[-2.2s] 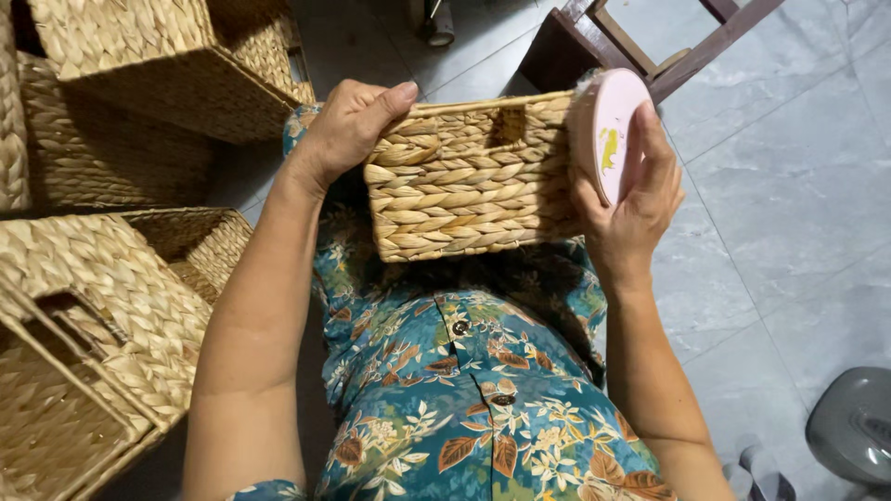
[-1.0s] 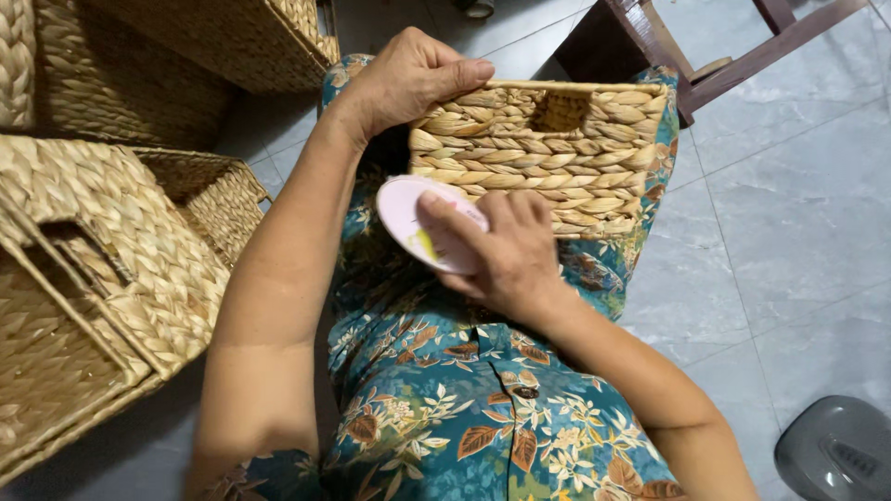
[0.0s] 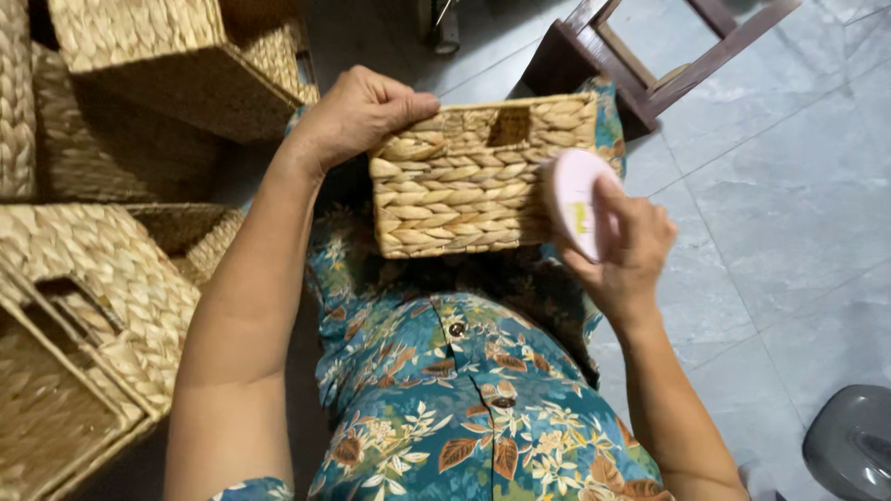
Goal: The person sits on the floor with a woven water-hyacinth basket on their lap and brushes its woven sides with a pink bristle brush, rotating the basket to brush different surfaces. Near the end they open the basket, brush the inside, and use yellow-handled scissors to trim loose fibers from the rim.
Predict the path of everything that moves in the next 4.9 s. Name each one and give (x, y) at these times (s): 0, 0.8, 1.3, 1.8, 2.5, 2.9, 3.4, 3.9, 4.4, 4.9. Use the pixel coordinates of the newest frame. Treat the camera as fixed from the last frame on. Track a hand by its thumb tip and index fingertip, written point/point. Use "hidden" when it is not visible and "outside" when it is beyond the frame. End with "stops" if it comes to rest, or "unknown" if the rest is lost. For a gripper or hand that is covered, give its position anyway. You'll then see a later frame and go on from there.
small woven water-hyacinth basket: (482, 175) (435, 180) (515, 150) (503, 151) (507, 157) (497, 159) (512, 154) (500, 155) stops
pink bristle brush: (582, 205) (655, 188) (728, 163) (694, 199) (365, 191) (667, 135) (370, 171) (636, 131) (465, 149) (487, 180)
left hand: (437, 101)/(433, 118) (573, 93)/(533, 103) (323, 35)/(340, 86) (339, 49)/(370, 90) (350, 77)/(370, 111) (358, 78)/(372, 116) (357, 66)/(359, 116) (362, 66)/(360, 118) (349, 67)/(352, 118) (344, 67)/(348, 118)
right hand: (552, 242)/(597, 186) (657, 226)/(662, 169) (744, 193)/(718, 134) (697, 230)/(682, 177) (386, 246)/(376, 161) (617, 165)/(714, 107) (385, 231)/(382, 137) (585, 164)/(677, 105) (460, 210)/(488, 124) (471, 229)/(516, 160)

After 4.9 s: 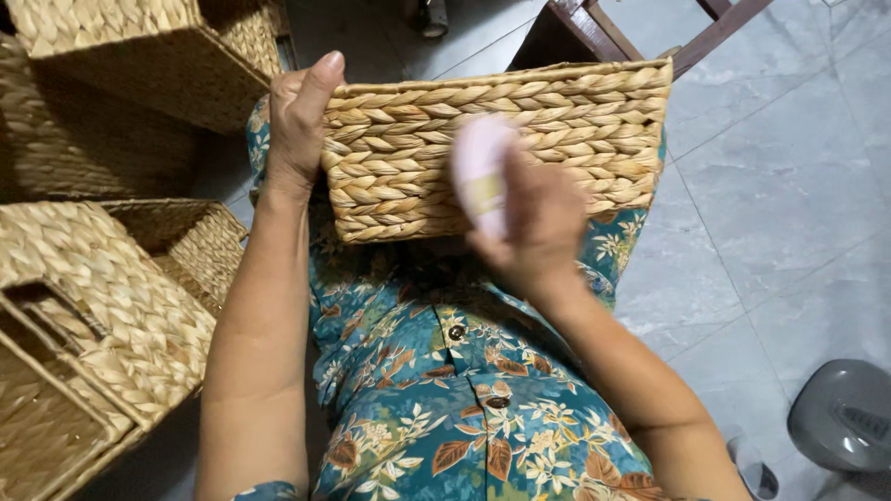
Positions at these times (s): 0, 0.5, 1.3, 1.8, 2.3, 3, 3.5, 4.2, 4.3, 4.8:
small woven water-hyacinth basket: (494, 150) (494, 151) (499, 153) (516, 145) (496, 144) (504, 134) (512, 136) (508, 136) (513, 135) (502, 139)
pink bristle brush: (486, 175) (655, 171) (678, 129) (384, 161) (657, 123) (585, 168) (402, 206) (539, 151) (473, 160) (669, 107)
left hand: (333, 60)/(339, 113) (335, 64)/(330, 124) (341, 69)/(346, 121) (337, 40)/(357, 103) (347, 51)/(357, 110) (354, 48)/(353, 113) (358, 43)/(367, 99) (343, 40)/(372, 101) (345, 39)/(373, 99) (352, 46)/(371, 110)
right hand: (470, 226)/(516, 154) (605, 205)/(690, 154) (615, 164)/(704, 106) (387, 214)/(396, 121) (612, 160)/(691, 104) (565, 208)/(614, 142) (410, 254)/(406, 177) (516, 197)/(563, 133) (469, 212)/(494, 131) (614, 153)/(698, 86)

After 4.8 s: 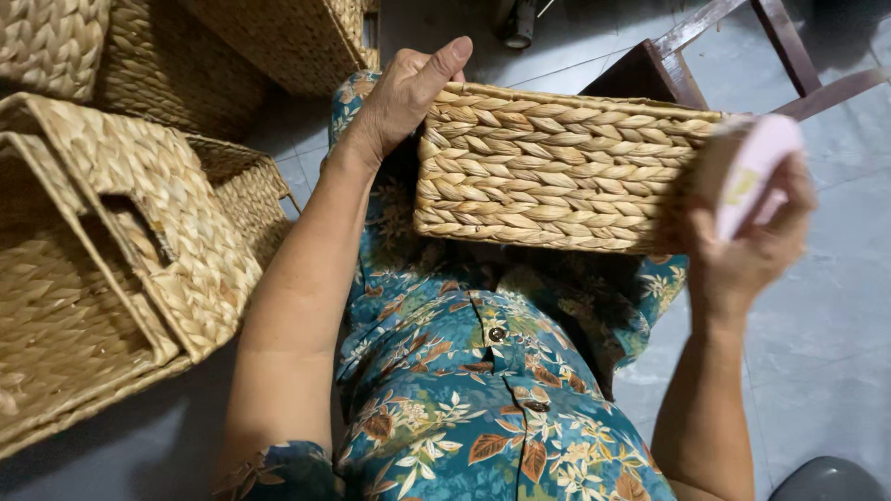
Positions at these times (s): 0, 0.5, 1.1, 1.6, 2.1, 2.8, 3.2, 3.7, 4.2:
pink bristle brush: (748, 174) (479, 176) (754, 179) (532, 186) (625, 208) (717, 214) (518, 194) (749, 189) (472, 172)
left hand: (463, 49)/(456, 112) (461, 45)/(469, 98) (455, 44)/(468, 94) (459, 46)/(482, 85) (460, 39)/(489, 79) (457, 42)/(486, 72) (454, 32)/(488, 64) (454, 44)/(483, 70) (447, 42)/(478, 68)
right hand: (680, 206)/(782, 161) (472, 228)/(514, 149) (683, 208)/(791, 176) (520, 243)/(563, 165) (587, 244)/(661, 194) (654, 235)/(743, 201) (501, 242)/(547, 173) (687, 215)/(782, 183) (464, 227)/(510, 150)

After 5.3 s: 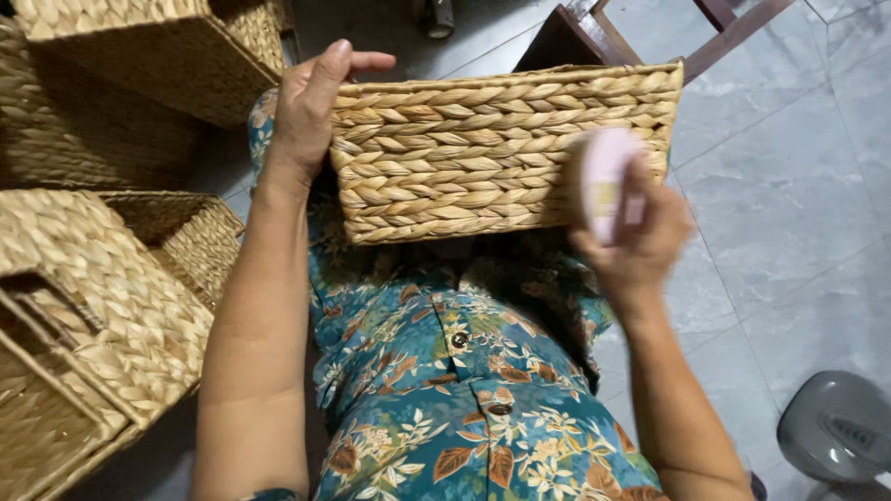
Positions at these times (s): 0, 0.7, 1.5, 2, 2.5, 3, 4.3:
small woven water-hyacinth basket: (501, 153) (513, 140) (507, 146) (483, 152) (470, 145) (462, 140) (570, 183)
pink bristle brush: (608, 185) (405, 191) (400, 145) (555, 148) (431, 178) (623, 162) (735, 205)
left hand: (341, 45)/(385, 63) (345, 30)/(394, 51) (331, 31)/(385, 53) (324, 38)/(374, 59) (305, 36)/(351, 53) (354, 28)/(363, 29) (452, 54)/(445, 113)
right hand: (569, 224)/(642, 162) (420, 249)/(417, 161) (404, 208)/(418, 112) (530, 195)/(597, 129) (422, 235)/(447, 150) (582, 191)/(672, 142) (748, 241)/(741, 165)

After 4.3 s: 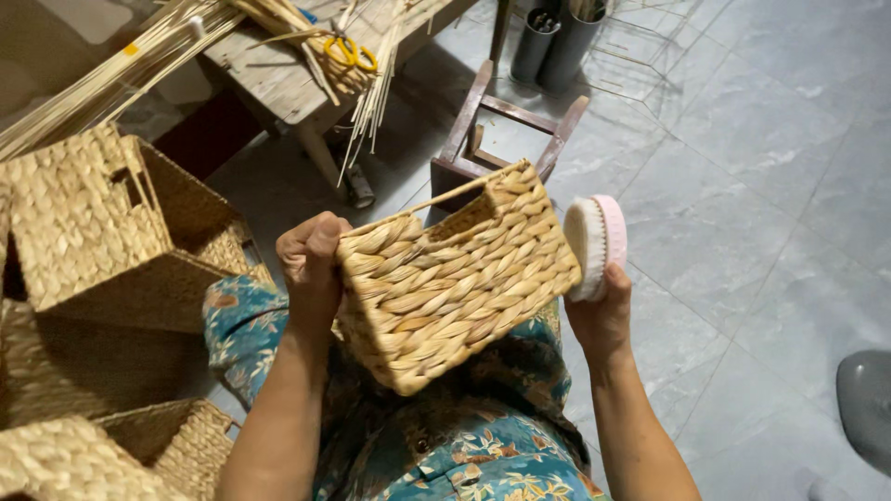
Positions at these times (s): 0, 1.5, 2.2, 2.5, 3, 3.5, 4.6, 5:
small woven water-hyacinth basket: (452, 276) (422, 292) (419, 294) (417, 291) (419, 293) (420, 297) (402, 294) (416, 289)
pink bristle brush: (594, 248) (401, 309) (453, 288) (364, 354) (437, 307) (484, 273) (438, 298) (381, 339)
left hand: (328, 223)/(343, 260) (324, 256)/(349, 271) (320, 258)/(340, 279) (314, 262)/(338, 277) (318, 258)/(334, 285) (318, 265)/(334, 285) (307, 257)/(333, 273) (312, 261)/(339, 273)
right hand: (611, 269)/(588, 220) (409, 334)/(413, 268) (446, 316)/(470, 250) (391, 392)/(383, 316) (433, 339)/(452, 272) (479, 308)/(498, 241) (438, 327)/(456, 261) (410, 380)/(396, 304)

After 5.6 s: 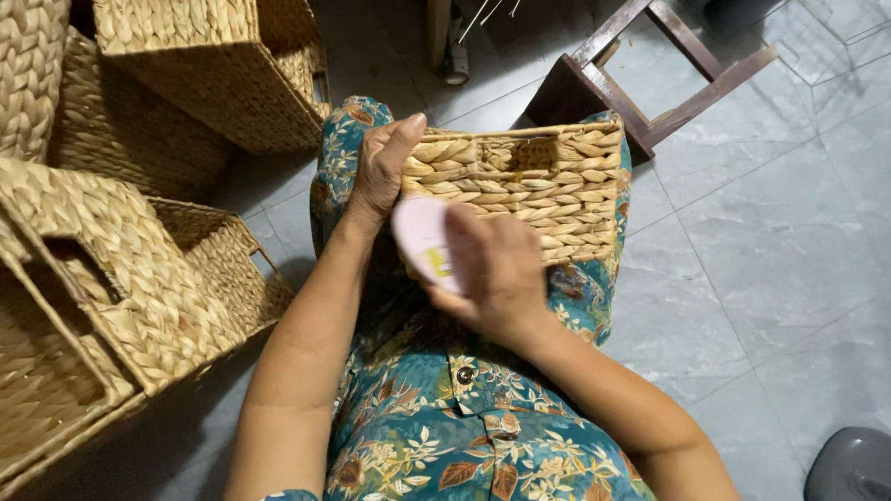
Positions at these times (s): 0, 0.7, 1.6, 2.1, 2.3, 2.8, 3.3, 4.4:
pink bristle brush: (430, 245) (477, 236) (484, 228) (616, 203) (592, 208) (547, 213) (462, 239) (518, 219)
left hand: (417, 119)/(434, 148) (431, 116)/(444, 147) (432, 110)/(452, 139) (438, 119)/(451, 148) (436, 115)/(448, 147) (437, 117)/(445, 149) (433, 112)/(449, 143) (428, 119)/(444, 145)
right hand: (439, 287)/(463, 209) (476, 270)/(508, 197) (480, 263)/(510, 194) (596, 232)/(652, 175) (572, 236)/(628, 183) (535, 243)/(573, 179) (467, 273)/(489, 207) (509, 255)/(545, 184)

